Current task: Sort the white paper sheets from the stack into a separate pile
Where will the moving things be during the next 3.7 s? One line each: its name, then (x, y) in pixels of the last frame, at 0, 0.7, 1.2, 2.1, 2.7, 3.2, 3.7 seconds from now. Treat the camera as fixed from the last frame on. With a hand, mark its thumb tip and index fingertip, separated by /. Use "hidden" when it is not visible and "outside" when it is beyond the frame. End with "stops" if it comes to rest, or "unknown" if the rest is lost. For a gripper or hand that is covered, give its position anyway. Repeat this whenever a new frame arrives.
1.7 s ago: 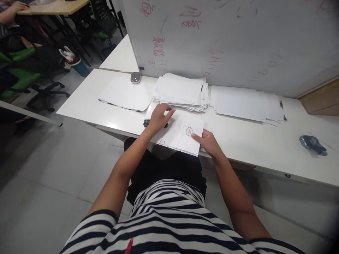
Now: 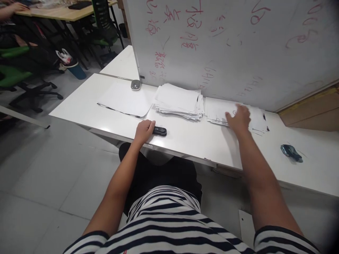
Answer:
black stapler: (157, 131) (157, 131) (157, 130) (157, 131) (157, 129) (151, 125) (151, 125)
plain white paper sheets: (179, 98) (179, 98) (179, 98) (175, 97) (175, 97) (173, 141) (181, 157)
left hand: (154, 121)/(152, 130) (154, 122)/(150, 130) (154, 122)/(150, 130) (154, 122)/(149, 130) (153, 120)/(150, 128) (151, 144)/(165, 136) (162, 155)/(165, 154)
right hand: (226, 112)/(238, 104) (205, 114)/(213, 109) (210, 114)/(218, 109) (178, 109)/(182, 108) (183, 105)/(183, 105) (181, 163)/(178, 154) (202, 168)/(213, 159)

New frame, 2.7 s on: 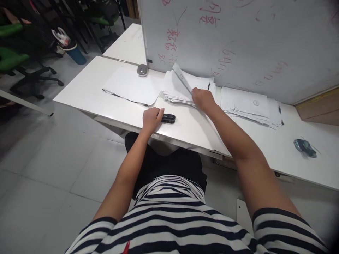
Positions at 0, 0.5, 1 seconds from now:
plain white paper sheets: (188, 83) (186, 131) (195, 147)
left hand: (162, 108)/(159, 117) (164, 133)/(176, 125) (173, 145)/(174, 144)
right hand: (195, 94)/(195, 94) (191, 153)/(188, 144) (212, 159)/(224, 150)

